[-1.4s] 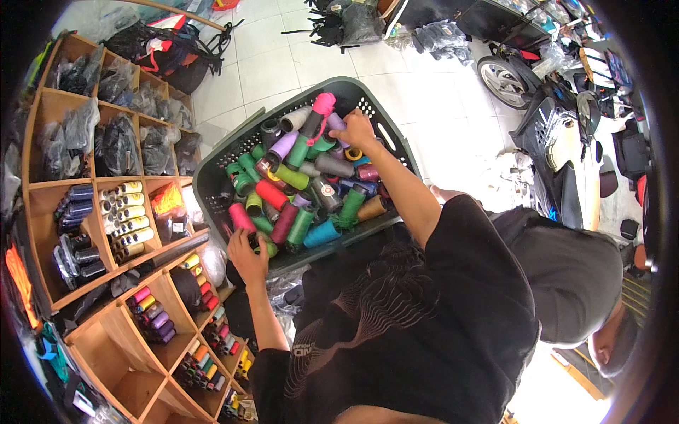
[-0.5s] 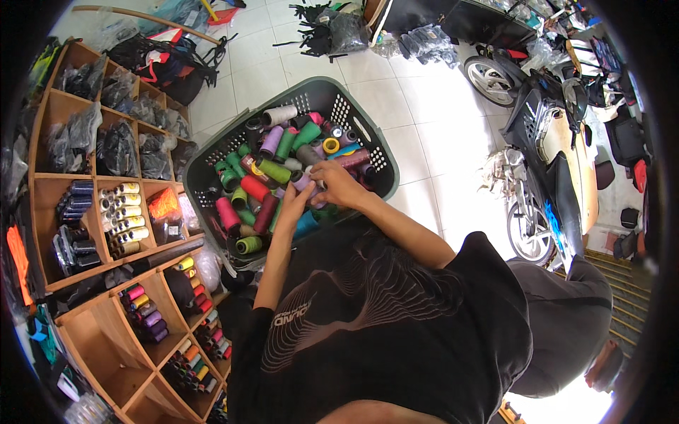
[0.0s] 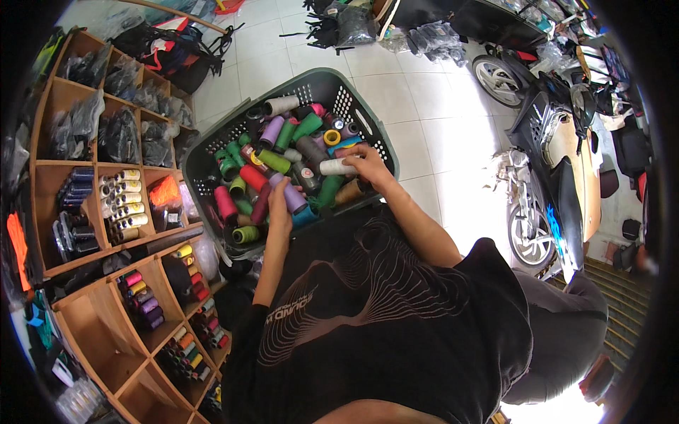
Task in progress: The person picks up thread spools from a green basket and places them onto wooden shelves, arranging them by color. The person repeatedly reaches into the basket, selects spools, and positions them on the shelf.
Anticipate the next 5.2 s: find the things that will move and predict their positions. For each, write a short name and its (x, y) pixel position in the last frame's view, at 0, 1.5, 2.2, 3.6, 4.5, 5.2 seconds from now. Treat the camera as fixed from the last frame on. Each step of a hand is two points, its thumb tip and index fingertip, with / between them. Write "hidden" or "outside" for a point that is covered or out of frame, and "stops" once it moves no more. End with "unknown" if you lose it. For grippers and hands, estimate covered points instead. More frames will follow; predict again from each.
light purple thread spool: (287, 193) (248, 206) (248, 196) (288, 188) (304, 193) (303, 197)
white thread spool: (337, 166) (354, 164) stops
left hand: (285, 179)/(289, 179) (231, 193)/(246, 181) (233, 183)/(236, 178) (278, 184)/(296, 177) (280, 181)/(297, 169) (283, 181)/(297, 176)
right hand: (345, 161)/(343, 157) (292, 171)/(292, 181) (316, 161)/(319, 161) (304, 171)/(309, 171) (297, 196)/(314, 182) (294, 209)/(288, 182)

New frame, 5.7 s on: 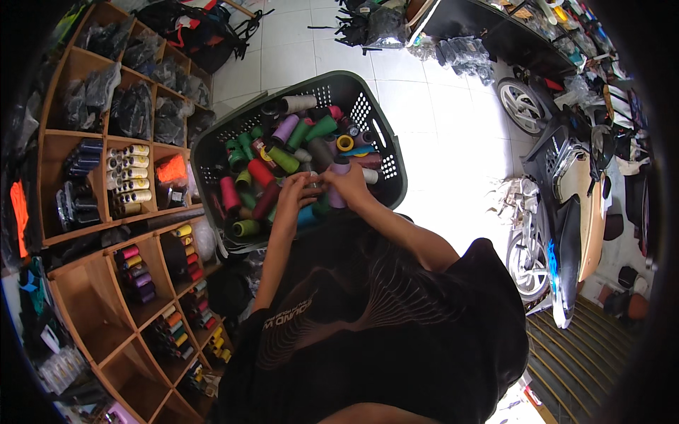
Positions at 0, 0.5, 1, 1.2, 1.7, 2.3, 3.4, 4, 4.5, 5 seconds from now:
light purple thread spool: (338, 184) (301, 199) (304, 232) (302, 242) (297, 257) (289, 306) (297, 329) (254, 299) (263, 284) (232, 279)
black plastic-wrapped thread spool: hidden hidden hidden hidden (352, 134) (291, 274) (232, 277) (231, 277) (240, 274) (226, 259)
left hand: (299, 176)/(308, 173) (306, 182)/(307, 181) (275, 216)/(292, 204) (288, 225)/(290, 217) (297, 237)/(291, 236) (285, 295)/(278, 285) (281, 329)/(284, 328) (243, 298)/(245, 298) (254, 284)/(256, 283) (221, 277)/(222, 278)
right hand: (321, 175)/(324, 173) (353, 128)/(354, 129) (341, 143)/(336, 129) (346, 141)/(340, 129) (364, 133)/(354, 129) (274, 268)/(280, 267) (227, 280)/(228, 273) (230, 282)/(229, 275) (240, 277)/(237, 273) (220, 259)/(223, 258)

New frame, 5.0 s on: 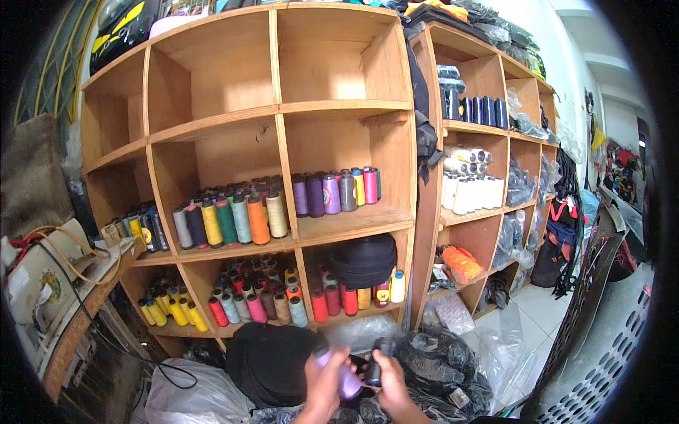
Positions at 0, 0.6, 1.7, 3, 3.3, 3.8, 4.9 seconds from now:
light purple thread spool: (339, 374) (347, 190) (331, 193) (332, 199) (334, 196) (350, 198) (380, 187)
black plastic-wrapped thread spool: (379, 363) (371, 364) (375, 172) (366, 194) stops
left hand: (348, 350)/(341, 352) (357, 202)/(341, 183) (346, 209)/(321, 197) (343, 219)/(323, 212) (342, 217)/(324, 210) (359, 223)/(340, 207) (349, 219)/(336, 219)
right hand: (378, 350)/(371, 357) (378, 356)/(364, 359) (370, 181)/(388, 167) (364, 211)/(379, 194) (361, 194)/(379, 188) (344, 203)/(363, 209) (384, 198)/(384, 200)

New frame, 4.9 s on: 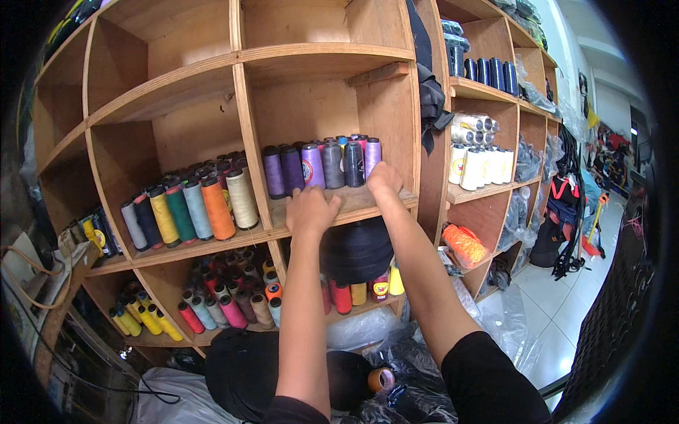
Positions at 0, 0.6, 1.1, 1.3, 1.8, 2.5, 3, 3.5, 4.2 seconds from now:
left hand: (335, 198)/(319, 198) (337, 198)/(320, 197) (337, 197)/(319, 197) (338, 198)/(323, 199) (348, 226)/(331, 218) outside outside unknown
right hand: (376, 171)/(377, 173) (371, 177)/(376, 172) (368, 178)/(376, 170) (368, 175)/(377, 168) (371, 178)/(378, 174) outside unknown

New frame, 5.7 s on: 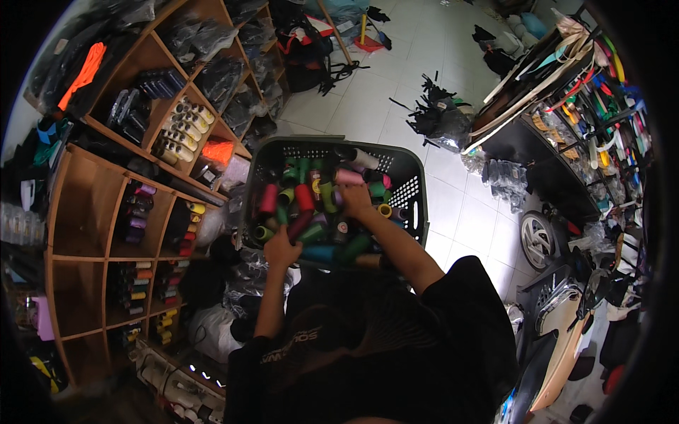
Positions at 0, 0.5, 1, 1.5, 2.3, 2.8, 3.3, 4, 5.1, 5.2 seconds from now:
lavender thread spool: (339, 196) (389, 176) (387, 185) (387, 185) (387, 185) (387, 185) (387, 185) hidden hidden hidden
maroon thread spool: (299, 225) (299, 225) (299, 225) (302, 231) (403, 182) (386, 197) stops
lavender thread spool: hidden hidden hidden hidden (312, 224) (312, 223) (338, 213) (394, 188) stops
left hand: (297, 242)/(287, 226) (299, 243)/(287, 229) (303, 247)/(290, 228) (307, 248)/(295, 225) (299, 237)/(294, 229) (296, 238)/(293, 234) (296, 239)/(293, 234) (295, 243)/(292, 236) (315, 219)/(310, 201) (296, 201)/(284, 187)
right hand: (345, 210)/(344, 193) (380, 183)/(396, 175) (355, 203)/(360, 189) (317, 233)/(308, 220) (387, 187)/(405, 191) (327, 226)/(327, 211) (343, 223)/(350, 212) (334, 237)/(337, 222) (373, 207)/(380, 190) (354, 217)/(357, 201)

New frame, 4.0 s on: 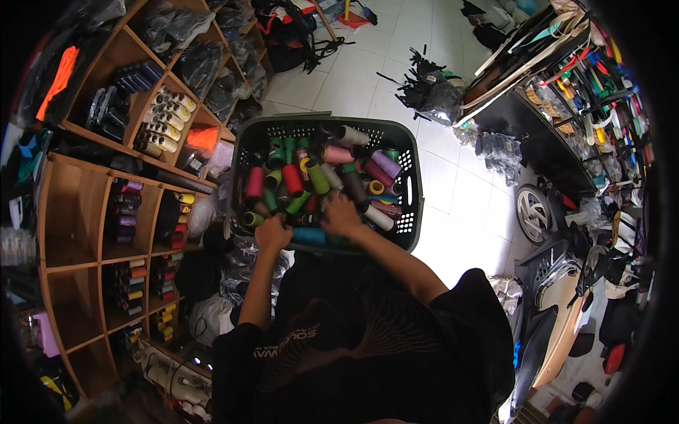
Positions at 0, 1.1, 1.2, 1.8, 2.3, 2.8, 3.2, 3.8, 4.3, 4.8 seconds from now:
grey plastic-wrapped thread spool: hidden hidden hidden hidden hidden hidden hidden (243, 221) (242, 232) (238, 240)
left hand: (287, 227)/(283, 219) (304, 200)/(298, 182) (283, 183)/(270, 169) (282, 222)/(278, 222) (281, 226)/(280, 219) (292, 235)/(286, 226) (293, 232)/(284, 218) (247, 234)/(232, 222) (245, 250)/(240, 243) (241, 255)/(236, 249)
right hand: (326, 217)/(328, 201) (364, 184)/(371, 165) (345, 195)/(348, 178) (318, 219)/(317, 209) (294, 222)/(308, 217) (310, 218)/(314, 216) (298, 225)/(299, 222) (300, 225)/(301, 222) (301, 228)/(303, 224) (301, 219)/(298, 213)

